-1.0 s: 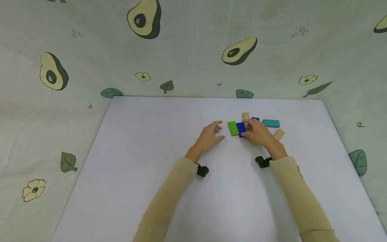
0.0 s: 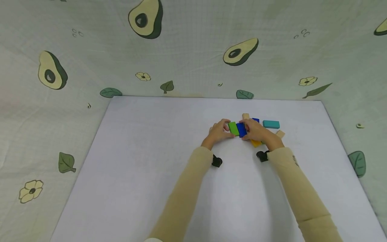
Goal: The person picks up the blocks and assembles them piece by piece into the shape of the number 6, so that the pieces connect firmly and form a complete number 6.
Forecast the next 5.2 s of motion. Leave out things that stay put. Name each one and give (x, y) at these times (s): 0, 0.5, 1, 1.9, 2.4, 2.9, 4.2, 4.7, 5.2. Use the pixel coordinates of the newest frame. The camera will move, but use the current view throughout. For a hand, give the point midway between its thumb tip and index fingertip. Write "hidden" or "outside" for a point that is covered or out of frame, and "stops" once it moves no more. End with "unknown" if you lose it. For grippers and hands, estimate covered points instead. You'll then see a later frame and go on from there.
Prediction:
green block: (233, 128) (233, 129) (232, 128) (225, 134) (212, 137) (201, 140) (193, 143) (194, 143) (193, 140)
blue block: (242, 130) (242, 129) (241, 129) (239, 125) (230, 125) (218, 127) (203, 127) stops
left hand: (235, 128) (234, 130) (233, 129) (225, 135) (212, 137) (201, 141) (191, 140) (192, 140) (192, 137)
right hand: (243, 130) (244, 130) (244, 130) (243, 125) (233, 126) (221, 127) (205, 127) stops

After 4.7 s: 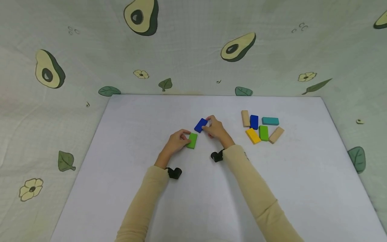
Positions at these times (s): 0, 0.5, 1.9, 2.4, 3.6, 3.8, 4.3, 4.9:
green block: (192, 141) (192, 137) (193, 135) stops
left hand: (191, 137) (191, 135) (191, 132) stops
right hand: (205, 123) (204, 122) (203, 120) (204, 118) (215, 117) (225, 120) (255, 126) (282, 131)

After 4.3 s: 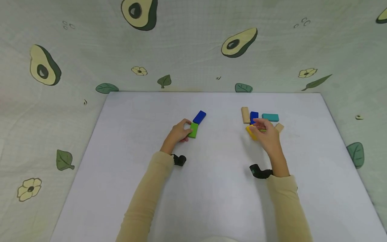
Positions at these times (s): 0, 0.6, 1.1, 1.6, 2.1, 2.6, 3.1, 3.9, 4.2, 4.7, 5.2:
plain wooden block: (279, 128) (279, 128) (279, 128) (277, 131) (277, 131) (277, 131) (278, 134) (253, 141) (242, 143) (223, 148) (210, 150)
right hand: (255, 123) (282, 128) (285, 130) (282, 130) (282, 131) (283, 131) (284, 134) (258, 142) (247, 145) (226, 149) (212, 151)

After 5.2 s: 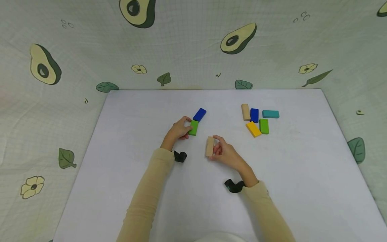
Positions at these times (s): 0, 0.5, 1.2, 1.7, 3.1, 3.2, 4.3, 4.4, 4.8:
plain wooden block: (210, 147) (202, 148) (197, 148) (196, 147) (193, 145) stops
left hand: (193, 124) (193, 124) (193, 125) (193, 125) (193, 124) (193, 125) (188, 128) (187, 131) (189, 139)
right hand: (212, 148) (204, 150) (199, 148) (197, 146) (195, 145) (195, 144) (198, 143) (201, 143) (220, 134)

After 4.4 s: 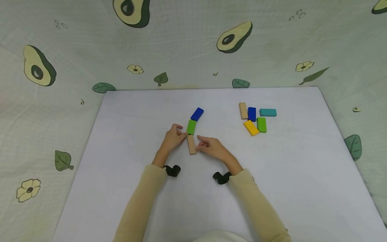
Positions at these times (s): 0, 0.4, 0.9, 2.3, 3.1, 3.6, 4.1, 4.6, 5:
yellow block: (252, 128) (252, 128) (252, 128) (251, 128) (246, 132) (231, 141) (214, 153) (204, 161) (199, 163)
left hand: (185, 131) (186, 139) (189, 143) stops
right hand: (198, 143) (217, 134) (252, 127) (256, 133) (250, 137) (236, 147) (219, 158) (209, 167) (204, 169)

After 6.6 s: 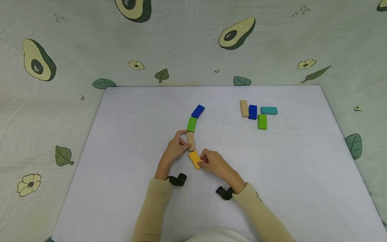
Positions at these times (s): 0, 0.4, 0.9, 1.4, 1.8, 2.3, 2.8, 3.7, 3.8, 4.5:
left hand: (189, 139) (189, 139) (189, 139) (189, 139) (188, 139) (189, 154) (191, 158) stops
right hand: (200, 164) (201, 163) (202, 163) (203, 162) (202, 161) (216, 150) (256, 127) (268, 120) stops

